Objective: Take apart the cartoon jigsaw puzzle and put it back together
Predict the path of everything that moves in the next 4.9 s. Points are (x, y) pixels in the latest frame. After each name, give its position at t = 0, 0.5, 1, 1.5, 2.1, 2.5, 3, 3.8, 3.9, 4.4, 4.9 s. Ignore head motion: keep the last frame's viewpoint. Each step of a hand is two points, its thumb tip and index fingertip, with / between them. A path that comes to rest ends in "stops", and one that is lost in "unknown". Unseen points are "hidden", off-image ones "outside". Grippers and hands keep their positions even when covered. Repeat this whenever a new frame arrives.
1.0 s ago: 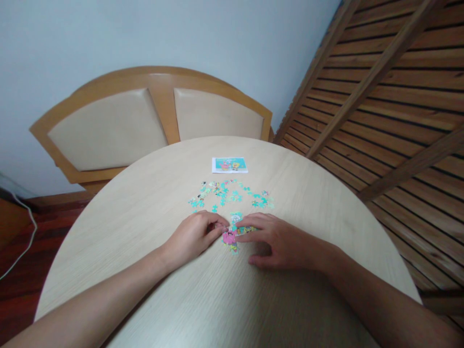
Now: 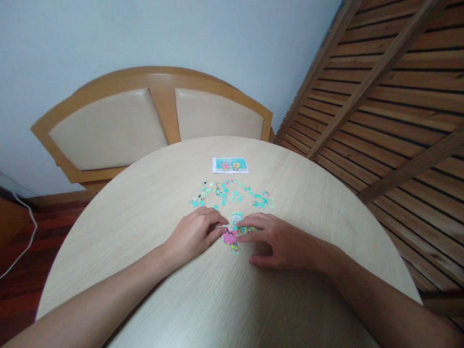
turquoise puzzle piece with dark markings: (219, 191) (219, 191) (219, 191) (218, 191) (212, 200) (207, 205) (218, 209) (239, 228) stops
left hand: (227, 229)/(229, 229) (196, 197)/(197, 195) (202, 198)/(200, 198) (214, 207)/(218, 194) (208, 206)/(208, 202) (206, 205)/(206, 205) (215, 208)/(217, 210) (241, 230)/(239, 229) (242, 232)/(240, 230) (233, 234)/(234, 221) (237, 240)/(241, 231)
right hand: (251, 262)/(232, 241) (251, 261)/(233, 241) (250, 261)/(233, 241) (250, 260)/(233, 240) (250, 260)/(233, 240) (250, 261)/(234, 240) (246, 250)/(235, 237) (241, 228)/(237, 224) (241, 227)/(238, 221) (241, 230)/(237, 234) (242, 231)/(242, 231)

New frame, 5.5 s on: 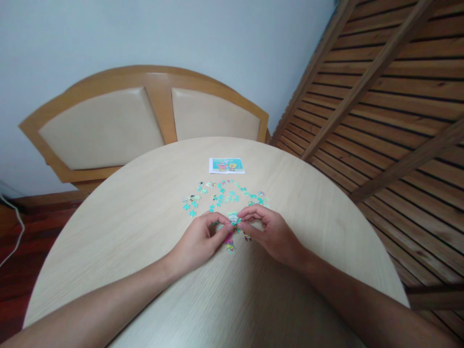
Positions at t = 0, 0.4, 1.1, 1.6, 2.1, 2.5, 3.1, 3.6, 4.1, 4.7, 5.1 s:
left hand: (234, 224)/(233, 232) (232, 246)/(236, 222) (233, 249)/(237, 228) (232, 249)/(237, 228) (232, 250)/(237, 228) (232, 249)/(237, 228) (232, 250)/(237, 229) (232, 250)/(238, 229) (232, 249)/(237, 229) (232, 249)/(238, 229) (231, 243)/(235, 224)
right hand: (238, 223)/(237, 219) (238, 229)/(236, 228) (244, 231)/(240, 230) (242, 233)/(240, 233) (243, 243)/(239, 232) (243, 245)/(241, 234) (244, 246)/(240, 233) (245, 242)/(244, 238) (246, 242)/(244, 239) (248, 239)/(245, 242) (251, 223)/(248, 219)

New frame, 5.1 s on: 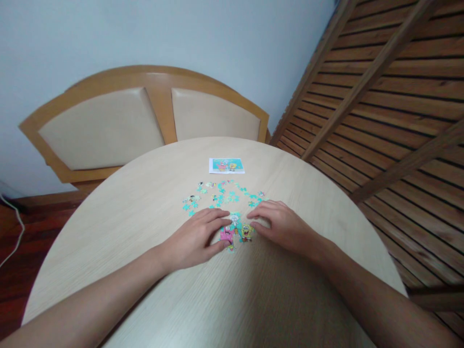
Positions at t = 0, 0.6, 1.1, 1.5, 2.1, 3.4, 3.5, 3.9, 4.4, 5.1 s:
yellow and turquoise puzzle piece: hidden hidden hidden hidden (203, 204) (236, 230) (239, 228) (247, 230) stops
left hand: (231, 243)/(235, 225) (215, 207)/(216, 201) (210, 206)/(210, 209) (208, 206)/(210, 202) (206, 208)/(205, 205) (233, 226)/(232, 230) (235, 234)/(237, 236) (234, 255)/(247, 243) (233, 258)/(248, 244) (229, 246)/(240, 236)
right hand: (251, 223)/(248, 219) (251, 220)/(245, 212) (249, 227)/(244, 224) (249, 228)/(245, 224) (249, 228)/(244, 224) (237, 234)/(229, 227) (244, 228)/(237, 228) (250, 231)/(248, 234) (249, 230)/(245, 231) (251, 231)/(245, 229)

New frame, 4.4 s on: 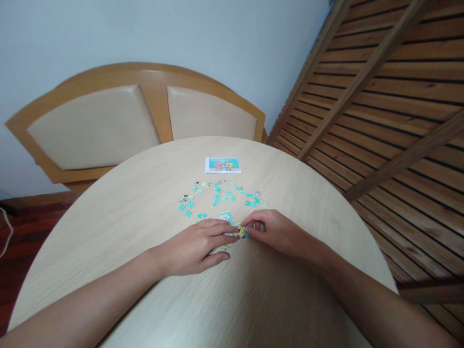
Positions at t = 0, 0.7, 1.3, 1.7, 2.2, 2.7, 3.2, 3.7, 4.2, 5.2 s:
pale green patterned puzzle piece: hidden hidden (206, 184) (206, 184) (206, 192) (206, 199) (207, 208) (207, 212) (214, 227) (219, 236)
left hand: (230, 258)/(244, 243) (226, 245)/(236, 235) (204, 216)/(211, 215) (209, 209)/(209, 196) (214, 212)/(215, 195) (207, 212)/(210, 209) (205, 211)/(209, 210) (206, 212)/(207, 213) (214, 232)/(219, 233) (219, 239)/(216, 245)
right hand: (245, 230)/(241, 230) (247, 230)/(242, 228) (246, 229)/(241, 228) (242, 231)/(237, 226) (242, 230)/(237, 225) (244, 230)/(238, 226) (244, 231)/(239, 226) (245, 231)/(238, 225) (244, 237)/(229, 231) (241, 246)/(226, 238)

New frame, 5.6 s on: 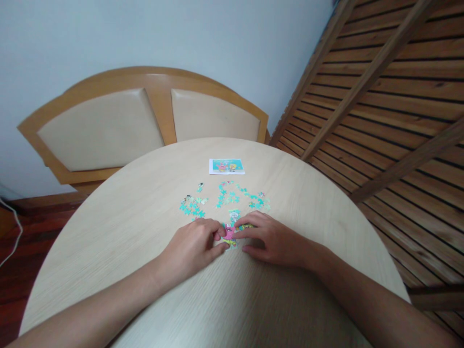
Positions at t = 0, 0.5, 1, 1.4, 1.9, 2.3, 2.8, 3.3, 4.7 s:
blue and pink puzzle piece: (261, 194) (261, 194) (261, 194) (257, 214) (252, 241) (247, 268) (241, 262) (240, 259) (239, 234)
left hand: (224, 244)/(223, 242) (230, 250)/(225, 254) (230, 256)/(226, 255) (228, 255)/(227, 254) (229, 252)/(228, 253) (226, 250)/(225, 251) stops
right hand: (245, 249)/(230, 238) (245, 250)/(230, 240) (252, 218)/(245, 212) (275, 196)/(271, 195) (274, 240)/(276, 247) (254, 269)/(246, 265) (249, 270)/(245, 257) (249, 263)/(242, 255) (245, 236)/(243, 233)

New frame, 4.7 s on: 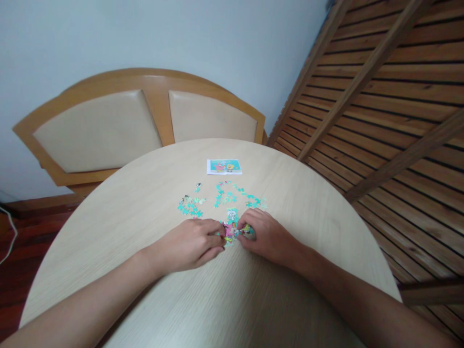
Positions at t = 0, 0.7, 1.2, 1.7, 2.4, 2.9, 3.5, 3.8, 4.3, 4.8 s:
pink and turquoise puzzle piece: (222, 183) (222, 183) (222, 183) (222, 183) (222, 183) (222, 183) (222, 183) (226, 183) (230, 220) (227, 217)
left hand: (223, 248)/(222, 250) (224, 249)/(229, 249) (223, 252)/(226, 249) (224, 255)/(225, 249) (225, 258)/(234, 244) (224, 257)/(233, 244) (223, 257)/(232, 247) (223, 255)/(236, 246) (222, 252)/(230, 248) (222, 254)/(229, 250)
right hand: (242, 235)/(240, 232) (237, 232)/(236, 231) (236, 238)/(235, 231) (240, 239)/(236, 235) (236, 223)/(234, 226) (233, 183)/(233, 181) (232, 184)/(231, 182) (232, 184)/(228, 182) (235, 215)/(229, 217) (231, 215)/(227, 219)

